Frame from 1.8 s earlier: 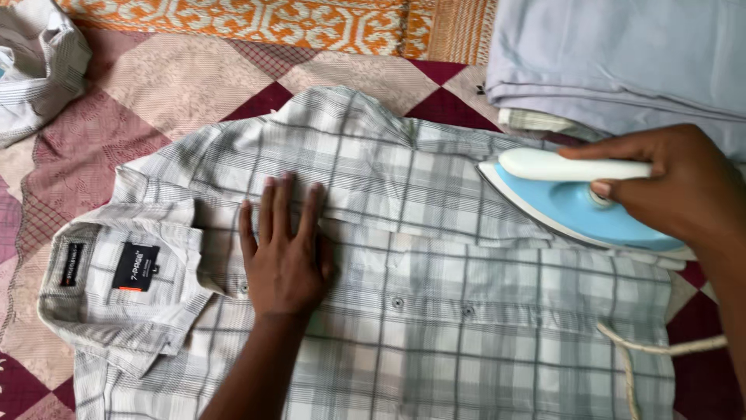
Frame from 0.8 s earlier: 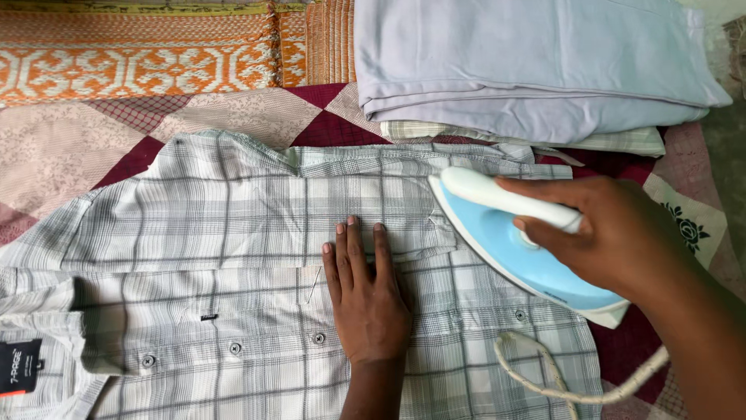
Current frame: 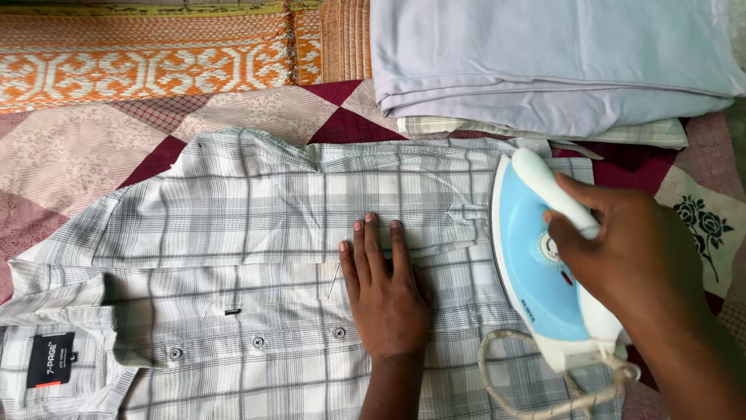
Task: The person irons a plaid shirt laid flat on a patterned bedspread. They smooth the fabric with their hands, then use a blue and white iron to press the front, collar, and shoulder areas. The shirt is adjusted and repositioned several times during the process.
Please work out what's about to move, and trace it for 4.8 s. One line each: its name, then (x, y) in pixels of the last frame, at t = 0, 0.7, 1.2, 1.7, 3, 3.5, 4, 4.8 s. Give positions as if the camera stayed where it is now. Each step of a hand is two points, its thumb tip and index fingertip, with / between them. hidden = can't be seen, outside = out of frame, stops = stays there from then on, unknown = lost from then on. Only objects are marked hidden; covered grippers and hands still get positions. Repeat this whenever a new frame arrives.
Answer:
blue and white iron: (550, 254) (550, 276) (497, 264) (482, 250) (229, 256) (157, 257) (356, 229) (337, 212)
left hand: (405, 264)/(390, 221) (408, 264)/(384, 224) (392, 268)/(373, 237) (396, 267)/(371, 243) (183, 317)/(112, 293) (198, 322)/(166, 288) (213, 311)/(197, 264) (258, 288)/(222, 251)
right hand: (549, 223)/(564, 181) (550, 246)/(569, 203) (487, 237)/(495, 189) (465, 233)/(451, 183) (227, 255)/(185, 225) (167, 251)/(114, 231) (364, 222)/(332, 188) (336, 203)/(311, 172)

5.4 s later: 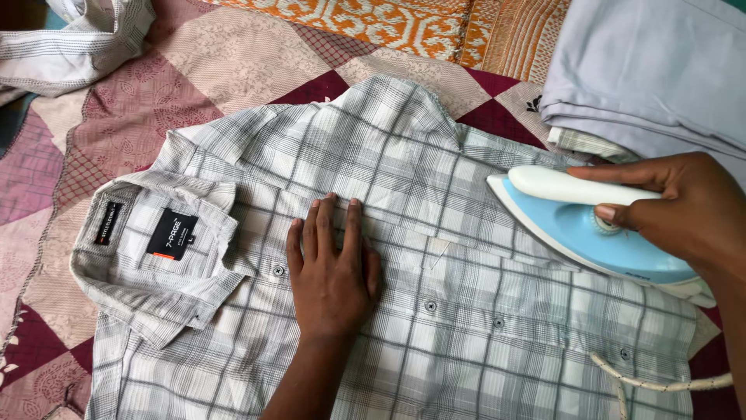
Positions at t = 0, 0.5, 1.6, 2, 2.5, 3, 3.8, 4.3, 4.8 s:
blue and white iron: (589, 226) (475, 193) (464, 211) (605, 247) outside outside outside outside outside
white braided iron cord: (629, 380) (629, 380) (629, 380) (629, 380) (629, 380) (629, 380) (629, 380) outside outside
left hand: (368, 246)/(352, 200) (367, 244)/(351, 200) (367, 240)/(344, 198) (383, 252)/(358, 213) (518, 363)/(490, 320) outside/(697, 389) outside outside/(708, 407) outside
right hand: (595, 217)/(576, 177) (482, 188)/(468, 151) (468, 194)/(452, 152) (651, 263)/(669, 243) outside outside outside outside outside

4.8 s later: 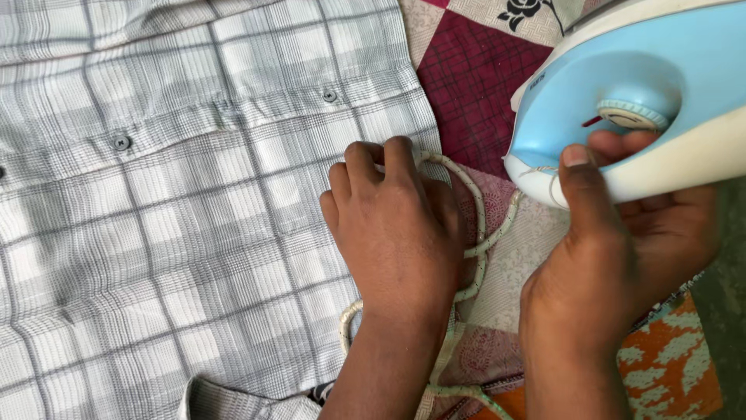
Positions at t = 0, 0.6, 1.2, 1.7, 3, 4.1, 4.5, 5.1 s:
blue and white iron: (624, 105) (601, 104) (507, 125) (507, 125) (507, 125) hidden hidden hidden
white braided iron cord: (478, 222) (469, 221) (414, 165) (398, 206) (542, 209) hidden hidden hidden
left hand: (425, 188)/(406, 161) (412, 197)/(400, 198) (406, 254)/(397, 265) (432, 289)/(438, 273) (565, 264)/(547, 258) (22, 262)/outside outside outside
right hand: (572, 158)/(623, 142) (613, 183)/(640, 155) (389, 216)/(388, 212) (430, 226)/(423, 176) (574, 237)/(566, 262) (141, 283)/(196, 209) (157, 217)/(182, 166) (195, 160)/(208, 147)

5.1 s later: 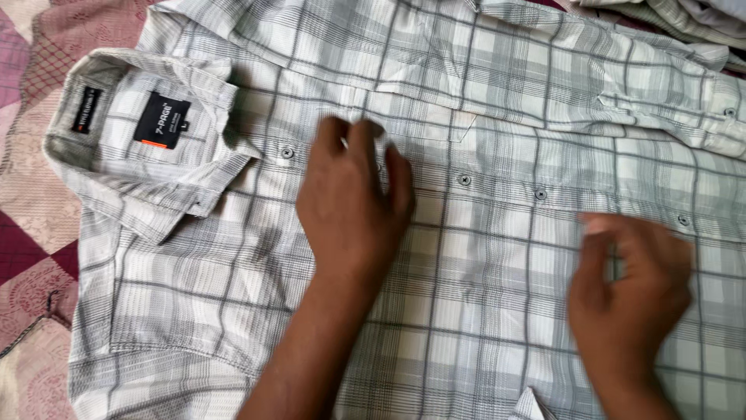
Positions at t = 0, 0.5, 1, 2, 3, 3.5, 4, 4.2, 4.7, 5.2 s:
white and grey plaid shirt: (437, 204) (431, 191) (424, 190) (437, 170) (444, 215) (440, 215) (421, 231) (421, 235) (426, 232) (437, 245)
left hand: (390, 151)/(374, 133) (355, 64)/outside (320, 22)/(329, 4) (305, 82)/(284, 77) (268, 147)/(178, 132) (231, 149)/(185, 129) (201, 101)/(190, 122) (177, 81)/(159, 110) (404, 182)/(362, 129) (425, 199)/(360, 135)
right hand: (598, 228)/(597, 221) (646, 75)/(651, 48) (627, 98)/(642, 40) (685, 179)/(709, 169) (678, 251)/(705, 199) (667, 244)/(696, 193) (654, 242)/(697, 199) (654, 242)/(693, 205) (673, 241)/(728, 203) (671, 230)/(691, 208)

